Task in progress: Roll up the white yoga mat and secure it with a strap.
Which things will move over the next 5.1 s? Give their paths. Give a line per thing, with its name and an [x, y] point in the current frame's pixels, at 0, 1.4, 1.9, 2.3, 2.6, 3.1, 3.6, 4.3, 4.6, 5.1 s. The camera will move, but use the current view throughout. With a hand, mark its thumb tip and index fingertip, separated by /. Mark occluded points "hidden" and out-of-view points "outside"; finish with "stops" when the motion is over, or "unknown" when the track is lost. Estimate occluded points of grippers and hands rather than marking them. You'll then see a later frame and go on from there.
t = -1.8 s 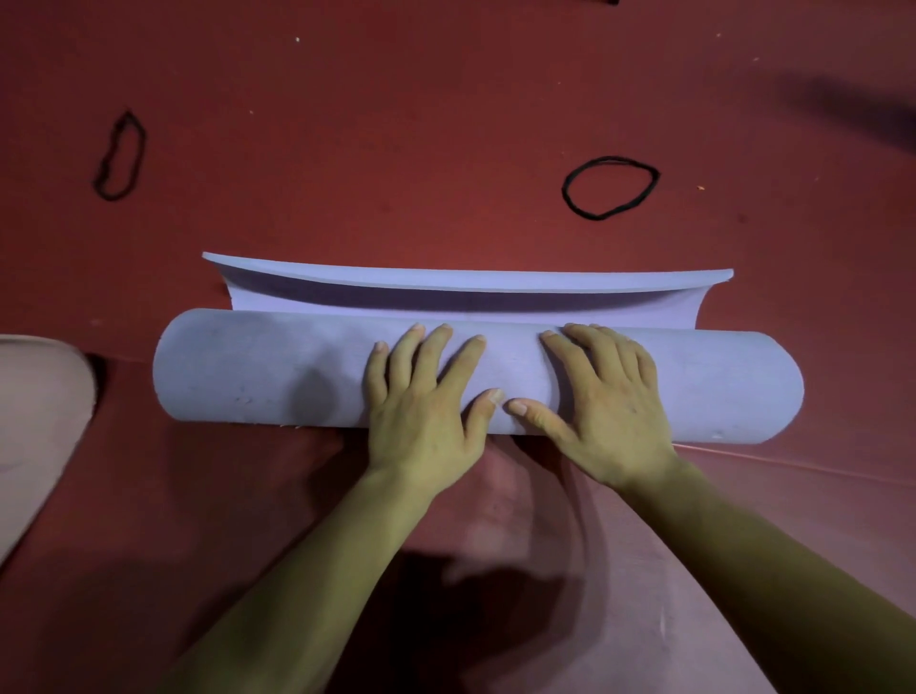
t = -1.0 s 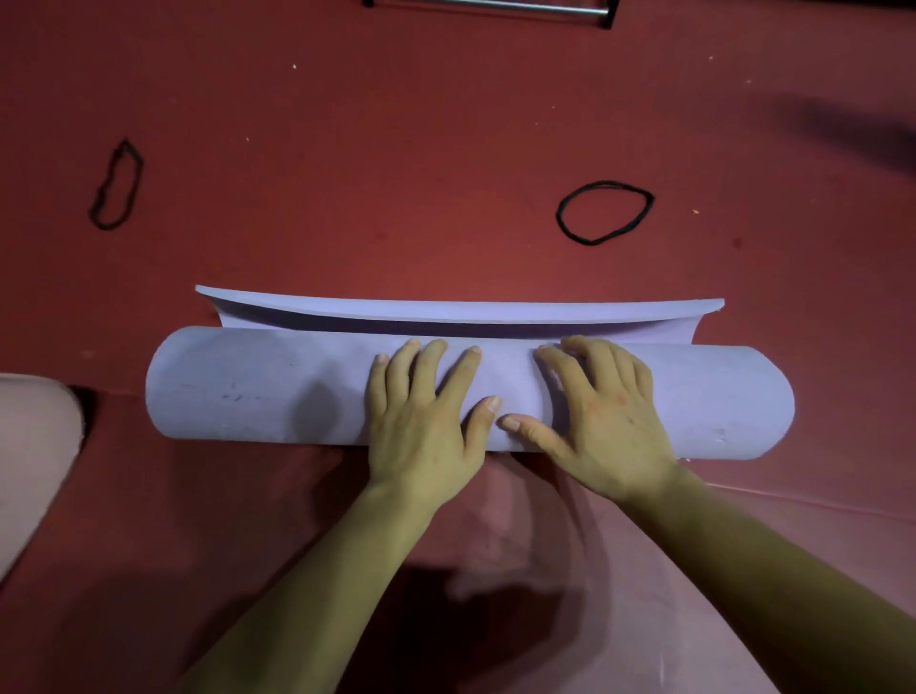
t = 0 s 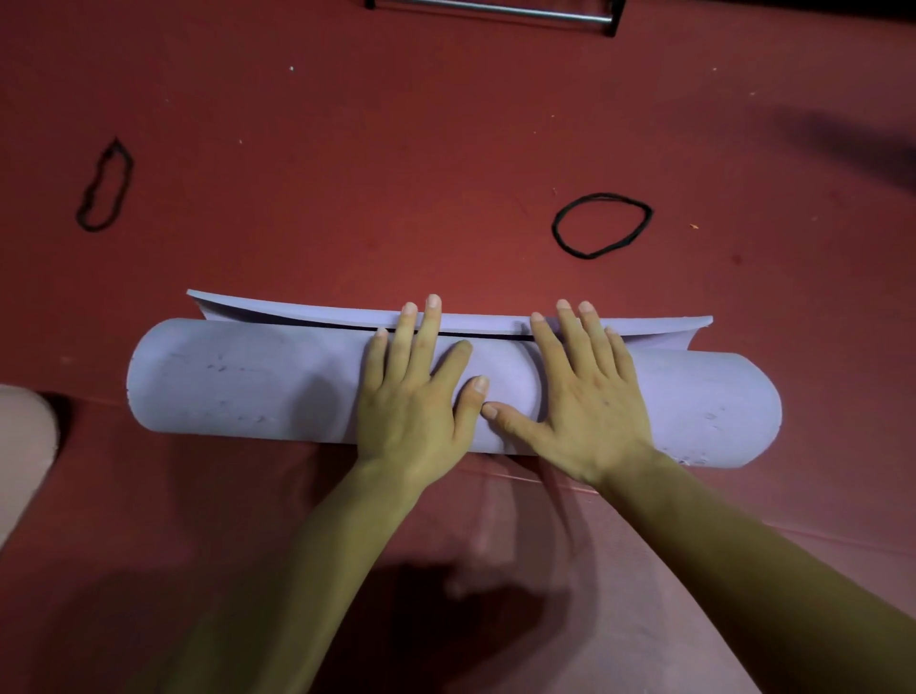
pale lavender-white yoga mat: [455, 388] [464, 385] [464, 387] [459, 400] [455, 410] [456, 428] [441, 448] [418, 462] [434, 449] [467, 393]
left hand: [472, 373]/[452, 338] [480, 372]/[458, 339] [479, 374]/[452, 303] [481, 392]/[456, 341] [486, 413]/[454, 359] [497, 479]/[468, 373] [534, 447]/[499, 412] [712, 450]/[673, 422] [747, 425]/[739, 386] [896, 261]/[791, 218]
right hand: [491, 398]/[541, 318] [505, 322]/[517, 306] [520, 316]/[530, 348] [514, 360]/[536, 363] [530, 376]/[551, 353] [528, 412]/[560, 382] [626, 421]/[639, 418] [728, 475]/[802, 475] [792, 464]/[792, 491] [891, 285]/[854, 325]

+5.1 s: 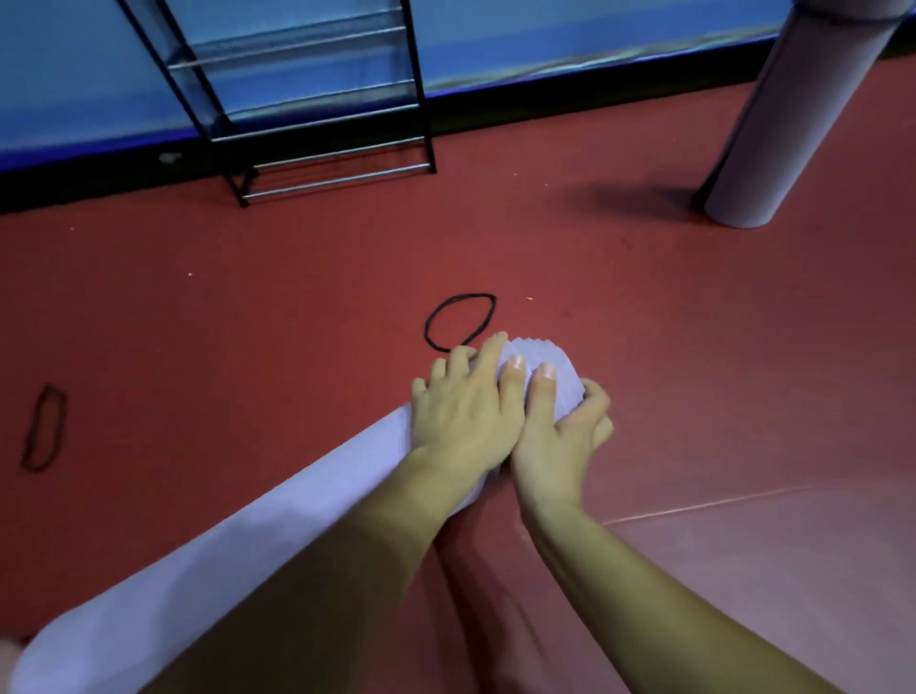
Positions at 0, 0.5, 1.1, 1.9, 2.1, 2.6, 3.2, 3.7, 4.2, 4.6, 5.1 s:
pale lavender-white yoga mat: [322, 522] [89, 5] outside hidden hidden hidden hidden hidden hidden hidden hidden
left hand: [519, 365]/[503, 330] outside outside unknown
right hand: [547, 365]/[573, 377] outside outside unknown

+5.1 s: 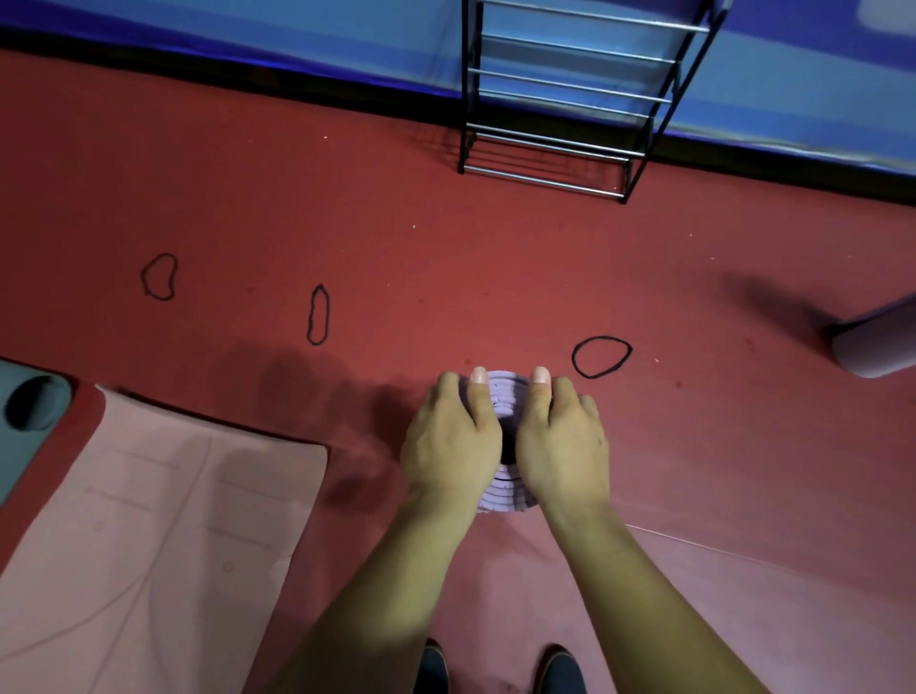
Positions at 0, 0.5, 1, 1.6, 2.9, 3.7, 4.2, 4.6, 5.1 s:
pale lavender-white yoga mat: [505, 442] [498, 431] [504, 437] [506, 440] [530, 422] [722, 325] [837, 214] [846, 138] [859, 123]
left hand: [473, 372]/[468, 395] [461, 367]/[472, 383] [454, 378]/[475, 374] [447, 413]/[454, 391] [510, 388]/[484, 369] [725, 284]/[680, 269] [854, 172]/[801, 164] [869, 93]/[825, 95] [885, 67]/[840, 76]
right hand: [550, 373]/[535, 397] [532, 368]/[526, 380] [537, 403]/[539, 373] [551, 403]/[562, 376] [566, 388]/[576, 366] [774, 306]/[775, 288] [886, 196]/[885, 184] [904, 113]/[900, 115] [914, 92]/[914, 90]

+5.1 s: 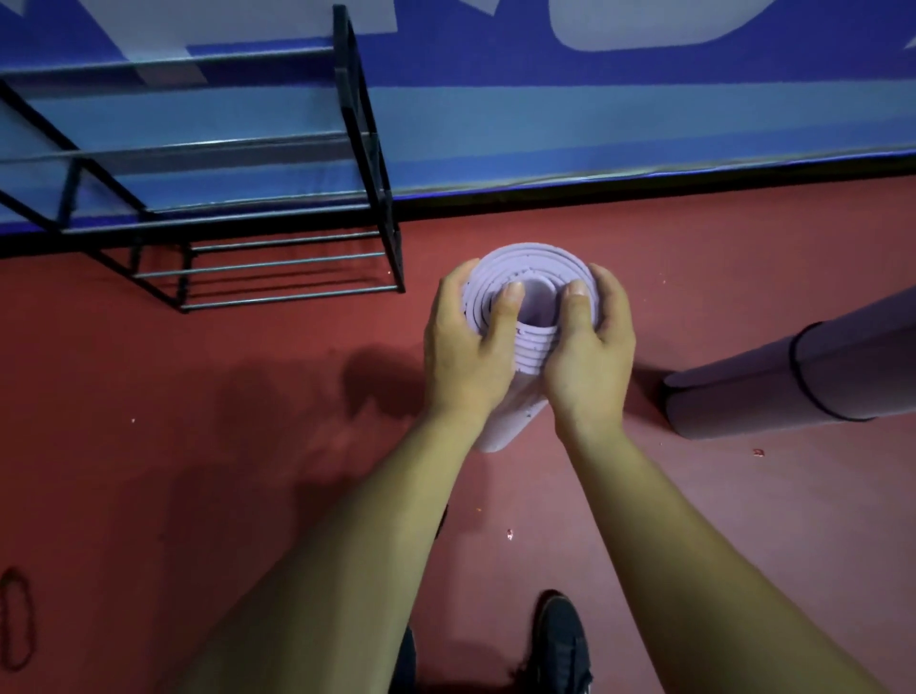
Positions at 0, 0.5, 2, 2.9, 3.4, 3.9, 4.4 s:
pale lavender-white yoga mat: [522, 351] [544, 365] [589, 322] stops
black elastic loop strap: [412, 532] [412, 532] [412, 532] [420, 526] [377, 498] [416, 459] [570, 371]
left hand: [513, 284]/[481, 264] [531, 314]/[491, 289] [315, 436]/[304, 399] [410, 509]/[396, 508] [364, 489]/[358, 488] [378, 390]/[372, 383] [554, 319]/[529, 323]
right hand: [583, 288]/[590, 266] [597, 318]/[609, 289] [356, 442]/[365, 408] [422, 507]/[429, 494] [387, 490]/[392, 488] [461, 411]/[468, 403] [622, 328]/[621, 327]

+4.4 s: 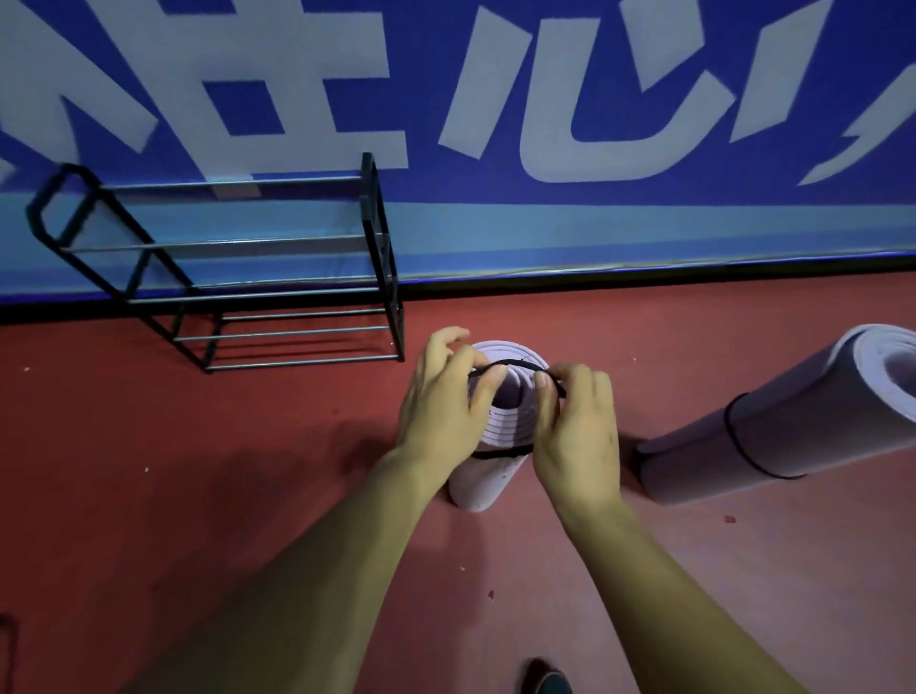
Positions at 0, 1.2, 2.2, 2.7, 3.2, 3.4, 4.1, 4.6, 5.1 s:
black elastic loop strap: [511, 409] [500, 392] [489, 415] [473, 422] [479, 428] [490, 440] [494, 464] [488, 476] [490, 494]
left hand: [498, 371]/[485, 376] [483, 330]/[489, 333] [470, 378]/[458, 349] [436, 372]/[444, 350] [479, 405]/[440, 361] [490, 419]/[442, 362] [504, 479]/[435, 360] [480, 438]/[449, 376] [473, 429]/[443, 376]
right hand: [545, 379]/[548, 380] [516, 366]/[530, 349] [506, 398]/[531, 364] [487, 394]/[504, 363] [480, 404]/[512, 363] [486, 423]/[541, 371] [475, 467]/[540, 377] [475, 454]/[525, 383] [481, 453]/[529, 390]

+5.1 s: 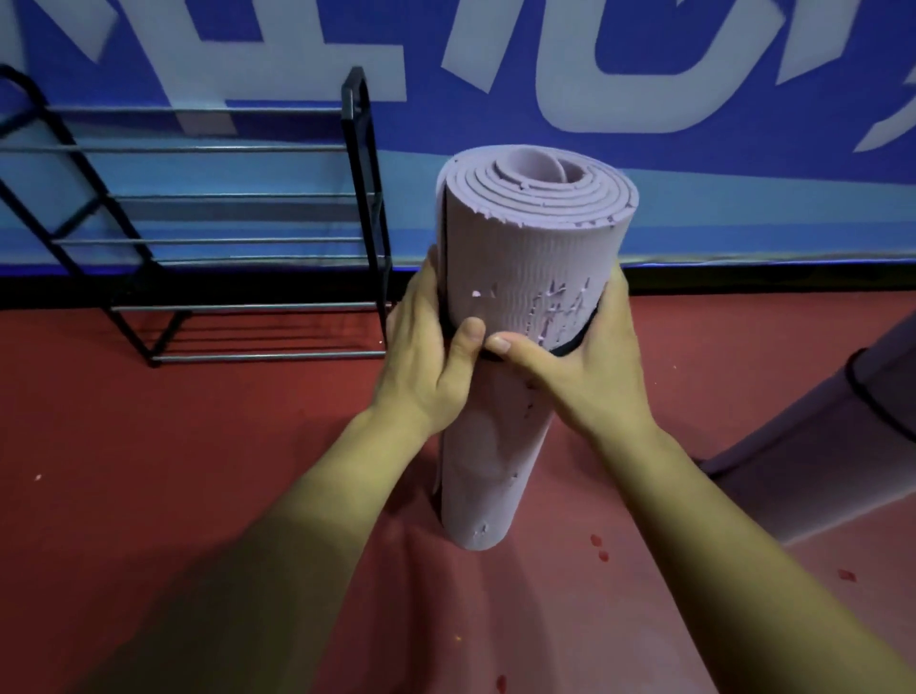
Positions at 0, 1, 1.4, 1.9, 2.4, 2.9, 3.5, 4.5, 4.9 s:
pale lavender-white yoga mat: [512, 358] [501, 410] [502, 413] [502, 410] [500, 407] [501, 407] [501, 398] stops
black elastic loop strap: [512, 351] [504, 381] [505, 399] [504, 404] [503, 401] [502, 411] [503, 394] [503, 412] [502, 412]
left hand: [478, 303]/[433, 255] [501, 378]/[457, 299] [509, 396]/[451, 300] [503, 393]/[446, 305] [505, 391]/[447, 307] [499, 416]/[443, 320] [492, 398]/[426, 324] [496, 409]/[427, 328] [497, 416]/[432, 330]
right hand: [491, 338]/[570, 252] [514, 386]/[538, 316] [497, 418]/[531, 340] [503, 411]/[531, 346] [497, 408]/[525, 340] [503, 426]/[527, 360] [510, 399]/[533, 350] [497, 421]/[531, 354] [496, 425]/[528, 355]

